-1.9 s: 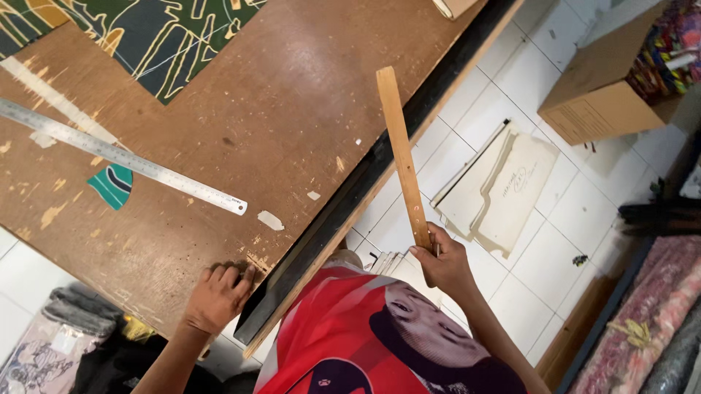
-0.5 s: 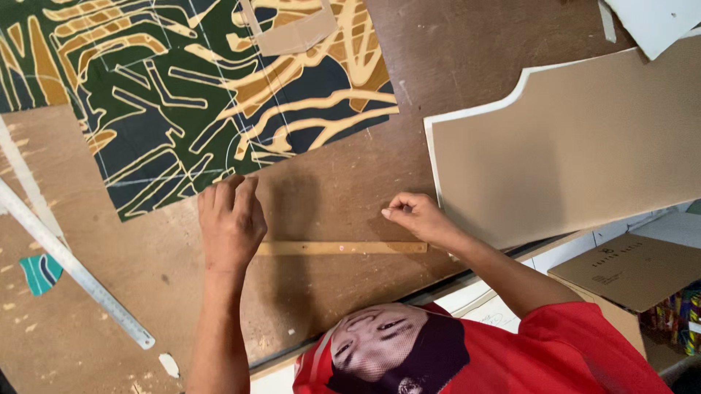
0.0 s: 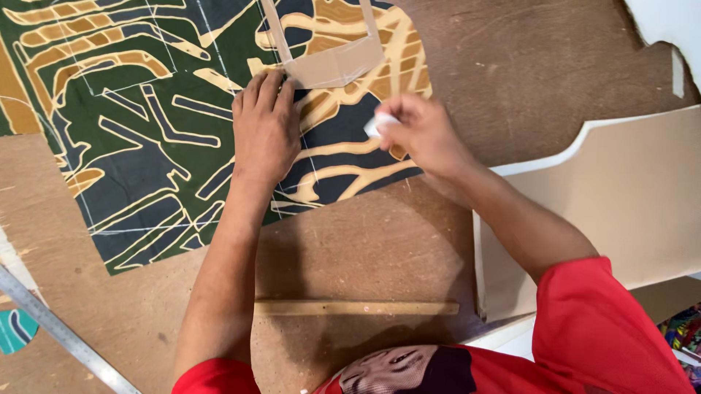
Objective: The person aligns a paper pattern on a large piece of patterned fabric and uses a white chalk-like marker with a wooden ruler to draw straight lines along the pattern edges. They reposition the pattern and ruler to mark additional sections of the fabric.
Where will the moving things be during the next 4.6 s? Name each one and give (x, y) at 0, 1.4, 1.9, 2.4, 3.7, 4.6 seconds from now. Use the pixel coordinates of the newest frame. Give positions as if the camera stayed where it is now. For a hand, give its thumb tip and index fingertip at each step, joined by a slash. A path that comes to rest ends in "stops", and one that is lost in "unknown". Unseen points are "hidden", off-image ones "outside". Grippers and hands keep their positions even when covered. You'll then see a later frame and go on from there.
white tailor's chalk: (379, 125) (297, 43) (343, 26) (390, 9) (351, 29) (408, 252)
cardboard pocket frame template: (324, 33) (308, 25) (306, 34) (320, 11) (316, 17) (326, 36)
left hand: (295, 109)/(290, 79) (289, 80)/(289, 59) (288, 83)/(291, 65) (353, 82)/(360, 53) (364, 78)/(369, 54) (319, 231)/(328, 205)
right hand: (382, 126)/(380, 119) (304, 40)/(298, 34) (330, 45)/(317, 41) (390, 10)/(387, 3) (368, 26)/(366, 28) (405, 266)/(410, 263)

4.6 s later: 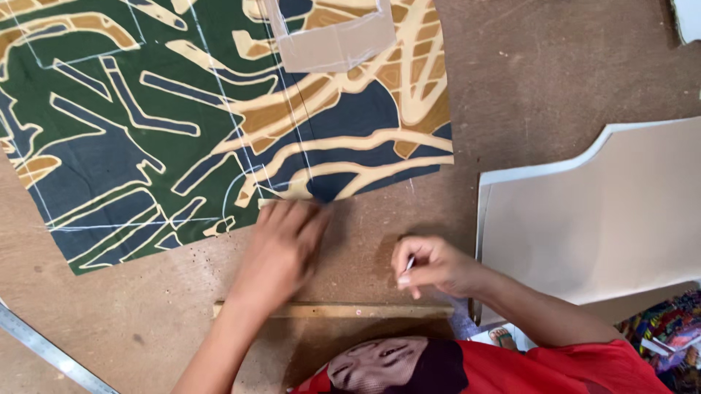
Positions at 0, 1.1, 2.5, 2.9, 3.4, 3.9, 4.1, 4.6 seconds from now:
wooden ruler: (332, 311) (353, 124) (329, 85) (317, 86) (375, 69) (394, 60) (391, 58) (384, 62)
white tailor's chalk: (409, 264) hidden (285, 64) (370, 56) (468, 47) (460, 34) (459, 31) (457, 22)
left hand: (312, 241)/(324, 213) (299, 132)/(297, 107) (281, 108)/(284, 84) (282, 110)/(283, 83) (298, 123)/(313, 89) (333, 125)/(340, 91) (334, 123)/(341, 91) (325, 122)/(335, 92)
right hand: (404, 280)/(410, 276) (419, 135)/(418, 113) (295, 64)/(285, 54) (316, 65)/(300, 66) (478, 56)/(487, 47) (461, 42)/(472, 37) (460, 36)/(471, 31) (459, 25)/(469, 25)

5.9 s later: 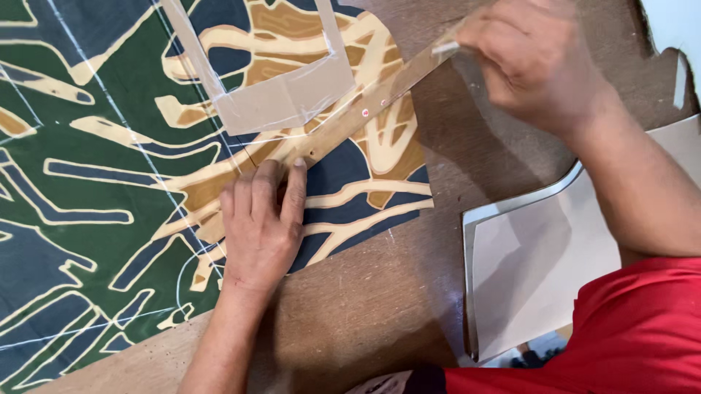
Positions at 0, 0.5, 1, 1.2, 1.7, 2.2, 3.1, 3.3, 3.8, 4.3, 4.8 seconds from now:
wooden ruler: (367, 113) (312, 130) (323, 94) (323, 90) (324, 95) (325, 98) (327, 102) (336, 102) (413, 194) (453, 206) (445, 254)
white tailor's chalk: (445, 48) (442, 146) (399, 191) (392, 195) (411, 208) (389, 35) (394, 170) (414, 198) (458, 260) (493, 271) (493, 349)
left hand: (286, 197)/(297, 160) (289, 145)/(324, 133) (357, 101)/(342, 46) (363, 110)/(355, 48) (370, 115)/(352, 47) (377, 118)/(355, 45) (378, 117)/(352, 47) (392, 132)/(365, 55) (369, 289)/(347, 247) (310, 384)/(288, 353) outside
right hand: (467, 44)/(453, 45) (455, 145)/(455, 138) (395, 194)/(400, 191) (387, 198)/(395, 193) (411, 213)/(416, 206) (393, 44)/(394, 26) (412, 174)/(401, 164) (432, 218)/(423, 195) (431, 284)/(451, 259) (465, 298)/(486, 269) (474, 360)/(493, 339)

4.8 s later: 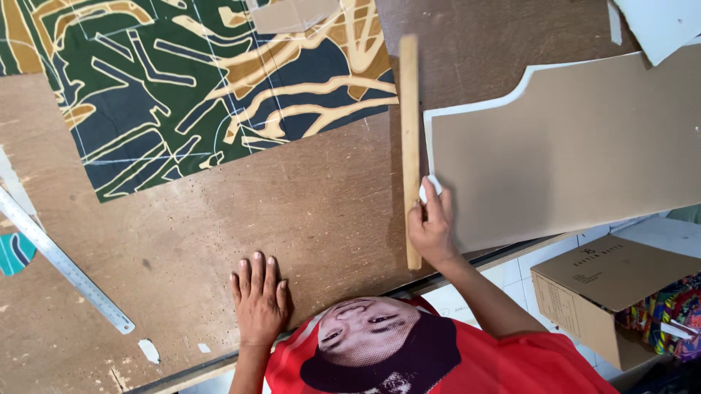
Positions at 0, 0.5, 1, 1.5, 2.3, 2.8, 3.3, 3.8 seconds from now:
white tailor's chalk: (429, 188) (331, 31) (409, 19) (477, 8) (326, 297) (360, 257) (362, 252) (377, 261)
cardboard pocket frame template: (294, 11) (294, 11) outside outside (301, 259) (303, 244) (300, 238) (290, 273)
left hand: (283, 282)/(270, 257) (281, 281)/(269, 257) (277, 279)/(265, 256) (277, 280)/(267, 256) (266, 302)/(249, 280) (299, 314)/(291, 286) (301, 298)/(297, 273) (262, 335)/(260, 319)
right hand: (418, 203)/(427, 175) (327, 71)/(323, 34) unknown

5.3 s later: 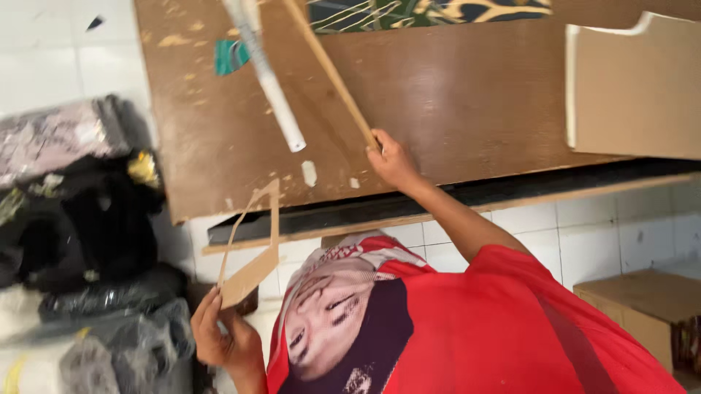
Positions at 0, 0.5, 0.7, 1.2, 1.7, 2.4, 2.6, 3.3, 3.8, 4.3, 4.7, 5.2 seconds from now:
wooden ruler: (329, 68) (187, 27) (168, 5) outside outside outside outside outside outside stops
cardboard pocket frame template: (250, 243) (72, 216) outside outside outside outside outside outside outside outside outside outside
left hand: (223, 305)/(218, 298) (88, 290)/(77, 280) (12, 268)/(1, 256) outside outside outside outside unknown
right hand: (372, 148)/(372, 135) (224, 94)/(226, 78) (204, 88)/(211, 72) (186, 78)/(196, 64) (174, 59)/(182, 46) outside outside outside outside outside outside outside

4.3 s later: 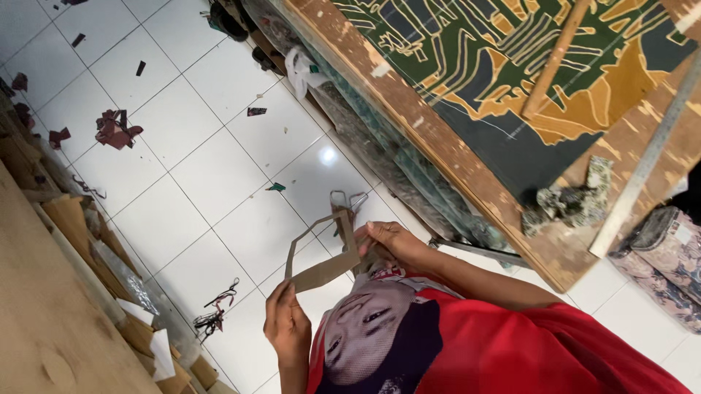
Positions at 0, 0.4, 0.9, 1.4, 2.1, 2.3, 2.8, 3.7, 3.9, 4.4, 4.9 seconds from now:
cardboard pocket frame template: (322, 252) (264, 106) outside outside outside outside outside outside hidden hidden hidden
left hand: (290, 293)/(291, 285) (242, 187)/(243, 174) (133, 100)/(135, 93) outside outside outside outside outside outside outside outside
right hand: (373, 225)/(359, 239) (324, 127)/(325, 128) outside outside outside outside/(410, 11) outside outside outside outside outside

